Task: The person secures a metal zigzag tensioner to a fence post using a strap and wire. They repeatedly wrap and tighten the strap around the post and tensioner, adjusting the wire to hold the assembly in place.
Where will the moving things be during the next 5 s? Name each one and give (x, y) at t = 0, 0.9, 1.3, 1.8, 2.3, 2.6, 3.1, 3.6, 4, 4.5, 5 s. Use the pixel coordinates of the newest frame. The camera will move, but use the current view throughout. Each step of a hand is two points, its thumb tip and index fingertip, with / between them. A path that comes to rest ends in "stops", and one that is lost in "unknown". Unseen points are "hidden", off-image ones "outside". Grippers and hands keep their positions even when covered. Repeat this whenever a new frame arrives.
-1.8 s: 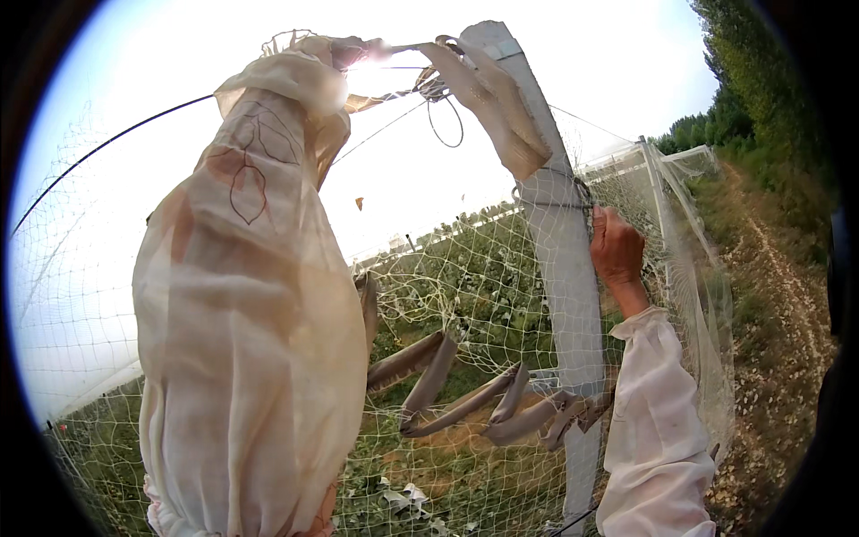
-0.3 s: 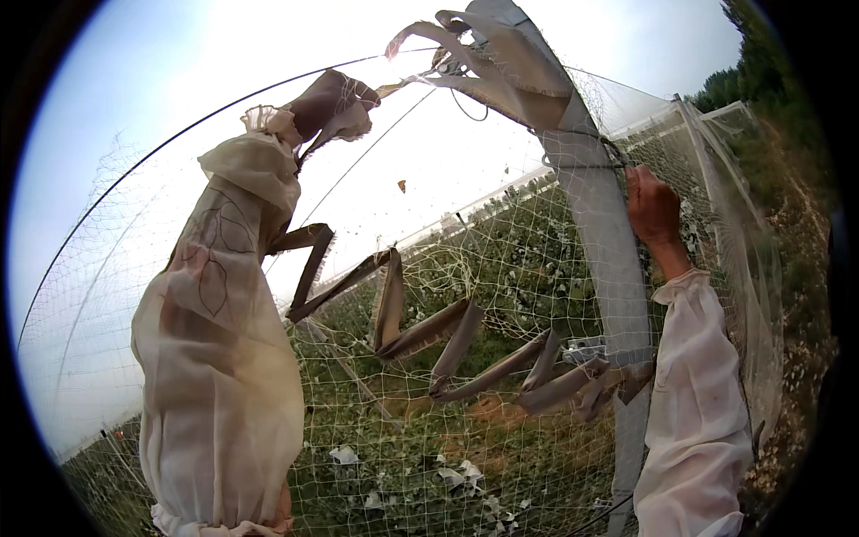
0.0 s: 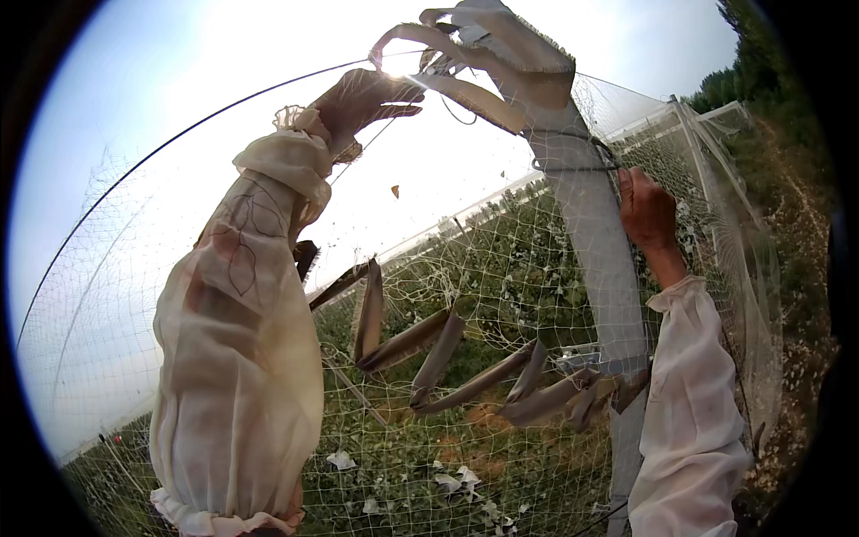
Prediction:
beige fabric strap: (470, 59) (397, 37) (376, 45) (362, 38) (371, 43) (387, 37) (386, 45) (383, 35) (411, 11) (423, 13) (398, 43)
left hand: (385, 71)/(403, 75) (388, 125)/(392, 134) (367, 121)/(379, 129) (345, 111)/(349, 112) (362, 98)/(368, 101) (384, 98)/(394, 100) (377, 85)/(385, 88) (390, 85)/(386, 82) (391, 83)/(384, 79) (391, 92)/(382, 85) (389, 95)/(382, 85)

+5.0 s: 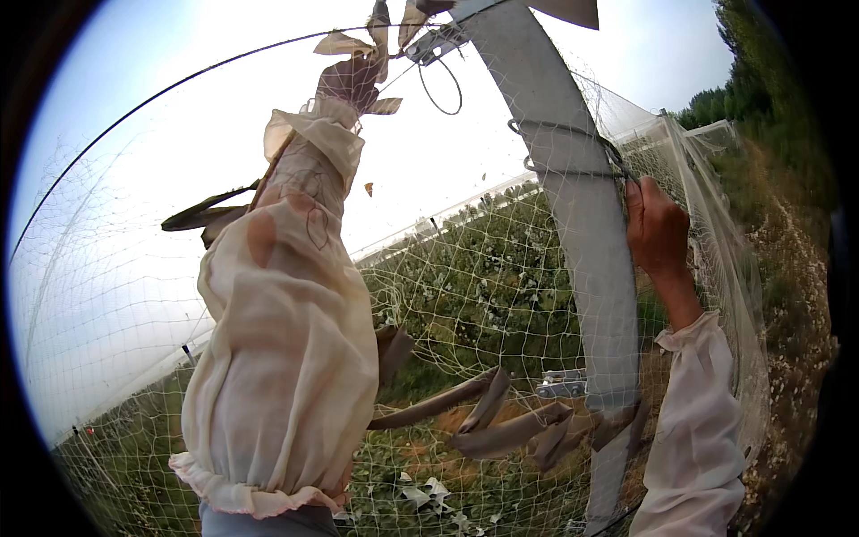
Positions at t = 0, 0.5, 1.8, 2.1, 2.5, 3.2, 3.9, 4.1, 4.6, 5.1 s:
beige fabric strap: (384, 24) (391, 27) (403, 26) (397, 27) (400, 26) (387, 28) (379, 26) (384, 19) (402, 11) (410, 9)
left hand: (368, 80)/(361, 69) (370, 78)/(361, 66) (379, 89)/(360, 72) (361, 87)/(361, 64) (371, 80)/(365, 64) (370, 68)/(364, 63) (357, 66)/(354, 72) (359, 70)/(352, 79) (354, 67)/(341, 74) (307, 11)/(322, 8)

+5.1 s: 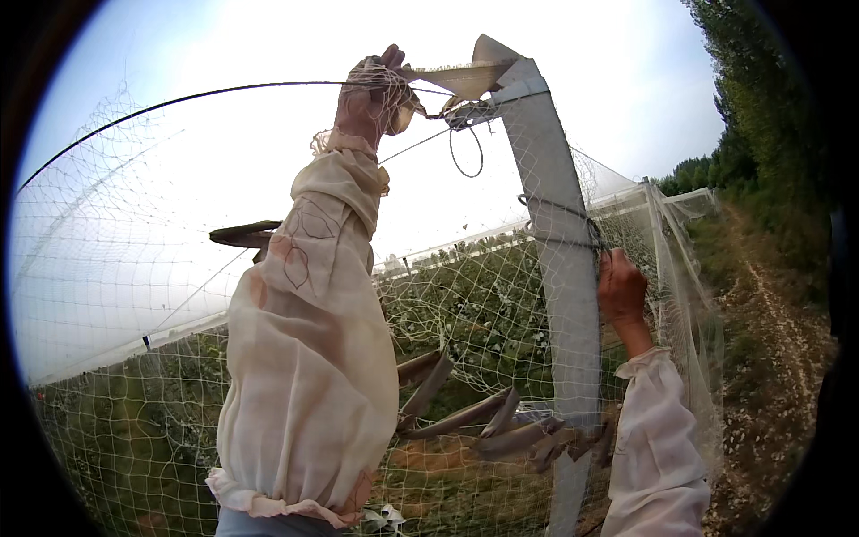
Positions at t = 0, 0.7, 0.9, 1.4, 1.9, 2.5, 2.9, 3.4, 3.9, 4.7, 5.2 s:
beige fabric strap: (463, 78) (487, 88) (503, 87) (501, 98) (479, 88) (455, 82) (438, 68) (489, 35) (538, 75) (459, 76) (442, 88)
left hand: (377, 53)/(390, 54) (391, 67)/(401, 62) (400, 64)/(410, 58) (408, 65)/(417, 57) (414, 67)/(423, 56) (402, 70)/(408, 61) (386, 64)/(389, 58) (389, 72)/(395, 73) (378, 79)/(383, 68) (396, 81)/(409, 82) (389, 99)/(403, 95)
right hand: (607, 254)/(613, 264) (606, 253)/(613, 259) (620, 229)/(627, 220) (427, 42)/(420, 36) (422, 23)/(428, 23) (445, 10)/(449, 17) outside unknown

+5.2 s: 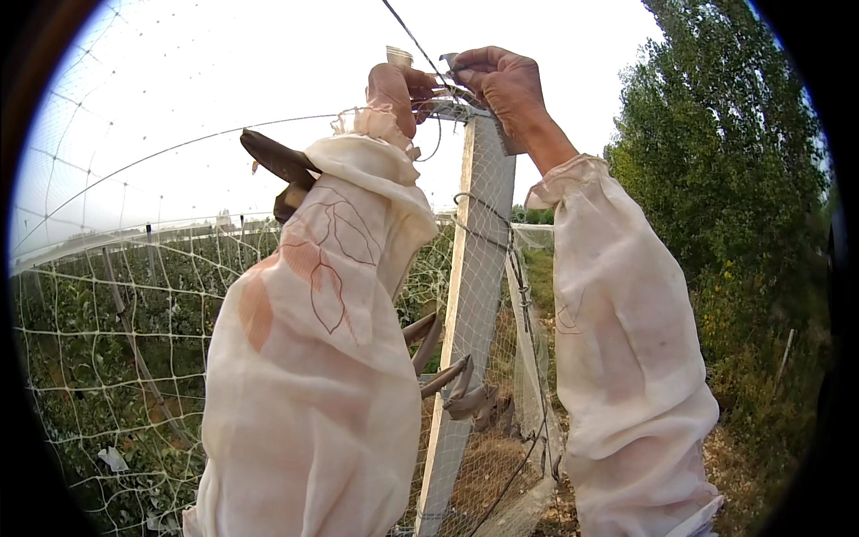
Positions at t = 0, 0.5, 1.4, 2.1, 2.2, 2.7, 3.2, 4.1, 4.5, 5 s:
beige fabric strap: (472, 94) (444, 74) (420, 65) (442, 77) (442, 83) (438, 91) (431, 70) (399, 70) (369, 32) (356, 22)
left hand: (416, 74)/(432, 78) (423, 68)/(429, 77) (429, 68)/(429, 68) (391, 102)/(387, 94) (398, 101)/(393, 94) (387, 104)/(381, 97) (365, 89)/(358, 85) (360, 70)/(365, 67) (312, 64)/(326, 46) (299, 71)/(310, 54)
right hand: (459, 73)/(457, 63) (442, 75)/(438, 71) (433, 66)/(439, 60) (589, 115)/(582, 110) (579, 182)/(576, 174) (520, 252)/(514, 265) (516, 256)/(513, 264) (518, 260)/(515, 266) (514, 258)/(513, 263) (512, 257)/(514, 251)

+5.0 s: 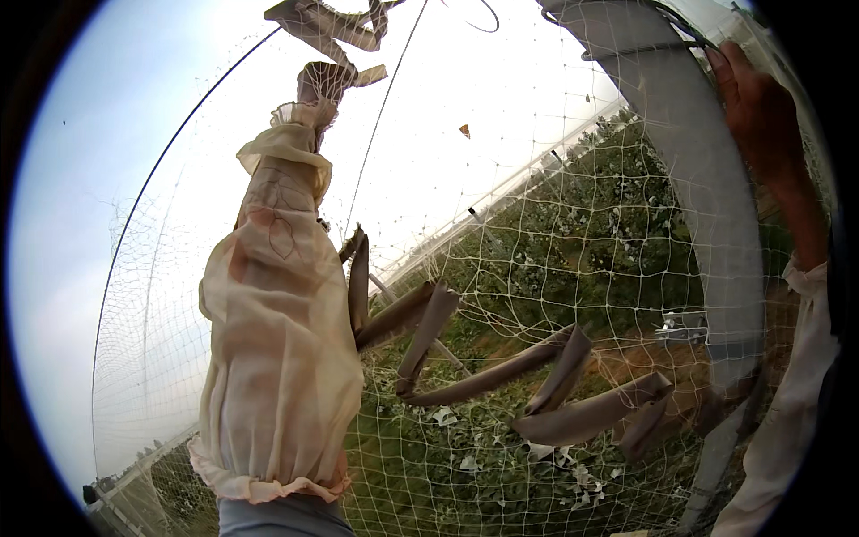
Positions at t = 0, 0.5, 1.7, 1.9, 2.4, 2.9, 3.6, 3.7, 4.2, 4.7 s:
beige fabric strap: (319, 27) (329, 31) (333, 34) (341, 34) (335, 33) (362, 29) (342, 34) (340, 35) (366, 30) (365, 29)
left hand: (344, 86)/(338, 68) (350, 87)/(345, 70) (358, 85)/(352, 69) (360, 82)/(356, 66) (316, 80)/(349, 64) (360, 93)/(353, 82) (359, 85)/(360, 70) (364, 81)/(364, 66) (357, 74)/(348, 66) (361, 74)/(351, 78)
right hand: (719, 59)/(721, 48) (723, 59)/(721, 46) (720, 59)/(726, 56) (721, 61)/(726, 58) (712, 52)/(719, 50) (701, 53)/(714, 60) (714, 60)/(726, 67) (717, 61)/(730, 69) (719, 63)/(731, 71) (713, 62)/(725, 68)

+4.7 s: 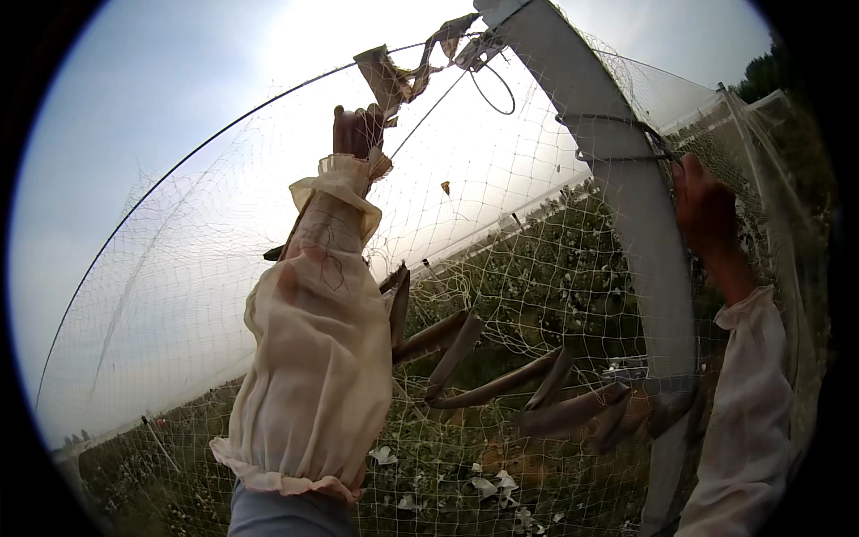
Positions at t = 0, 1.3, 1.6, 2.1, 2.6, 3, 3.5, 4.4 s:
beige fabric strap: (395, 78) (401, 74) (413, 74) (393, 78) (398, 81) (395, 80) (386, 81) (377, 89)
left hand: (380, 119)/(370, 120) (389, 127)/(388, 114) (394, 135)/(394, 122) (346, 124)/(348, 123) (345, 144)/(350, 157) (329, 142)/(333, 146) (323, 170)/(334, 171) (296, 146)/(318, 124)

